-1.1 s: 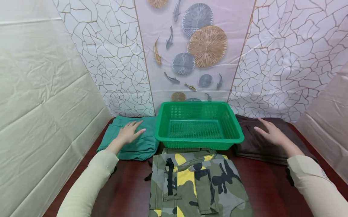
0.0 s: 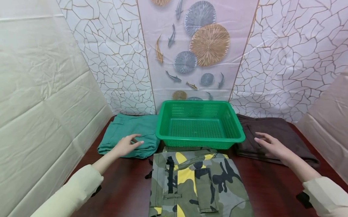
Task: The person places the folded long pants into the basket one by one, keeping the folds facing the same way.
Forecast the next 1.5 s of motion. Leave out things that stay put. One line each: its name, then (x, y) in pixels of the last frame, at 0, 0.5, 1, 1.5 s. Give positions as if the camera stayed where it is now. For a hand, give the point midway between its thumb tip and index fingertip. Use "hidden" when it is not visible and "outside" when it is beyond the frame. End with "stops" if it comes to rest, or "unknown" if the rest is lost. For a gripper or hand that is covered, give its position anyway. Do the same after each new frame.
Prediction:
left hand: (146, 137) (141, 149) (142, 156) (146, 161)
right hand: (258, 135) (260, 144) (259, 157) (256, 167)

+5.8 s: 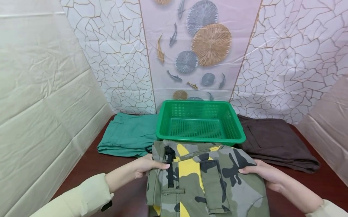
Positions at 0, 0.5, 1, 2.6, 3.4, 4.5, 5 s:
folded camouflage pants with yellow patches: (207, 181) (209, 178) (209, 168) (203, 124) (203, 120) (198, 120) (198, 121)
left hand: (166, 164) (172, 158) (173, 145) (175, 111) (178, 107) (175, 115) (180, 112)

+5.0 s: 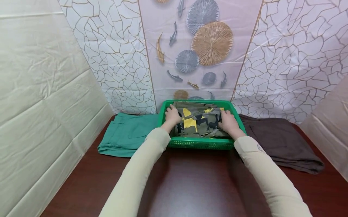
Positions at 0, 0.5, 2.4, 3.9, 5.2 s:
left hand: (180, 112) (184, 128) (177, 122) (156, 120) (147, 139)
right hand: (222, 118) (215, 130) unknown

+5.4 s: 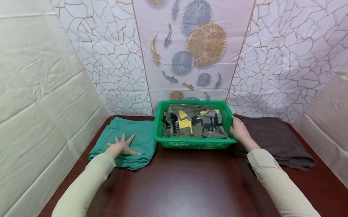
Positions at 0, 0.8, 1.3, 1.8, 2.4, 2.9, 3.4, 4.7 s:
folded green pants: (126, 142) (126, 156) (127, 156) (127, 158) (130, 168) (135, 174) (148, 178) (192, 180)
left hand: (141, 143) (137, 158) (130, 147) (129, 150) (130, 159) (136, 165) (148, 168) (191, 172)

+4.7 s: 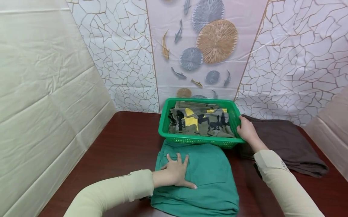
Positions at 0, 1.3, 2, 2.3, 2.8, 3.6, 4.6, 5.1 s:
left hand: (196, 170) (175, 177) (172, 159) (164, 149) (161, 152) (165, 159) (177, 163) (180, 169)
right hand: (242, 120) (231, 163) (241, 163) (244, 164) (245, 166) (244, 172) (233, 168) unknown

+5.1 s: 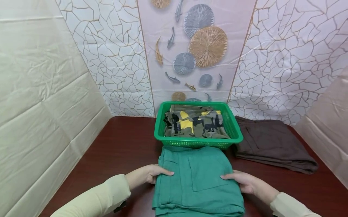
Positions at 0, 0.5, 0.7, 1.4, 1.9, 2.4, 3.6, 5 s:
folded green pants: (198, 183) (199, 183) (199, 182) (201, 173) (203, 161) (203, 150) (201, 129) (195, 121)
left hand: (176, 171) (175, 170) (175, 168) (174, 159) (174, 146) (173, 136) (173, 116) (174, 114)

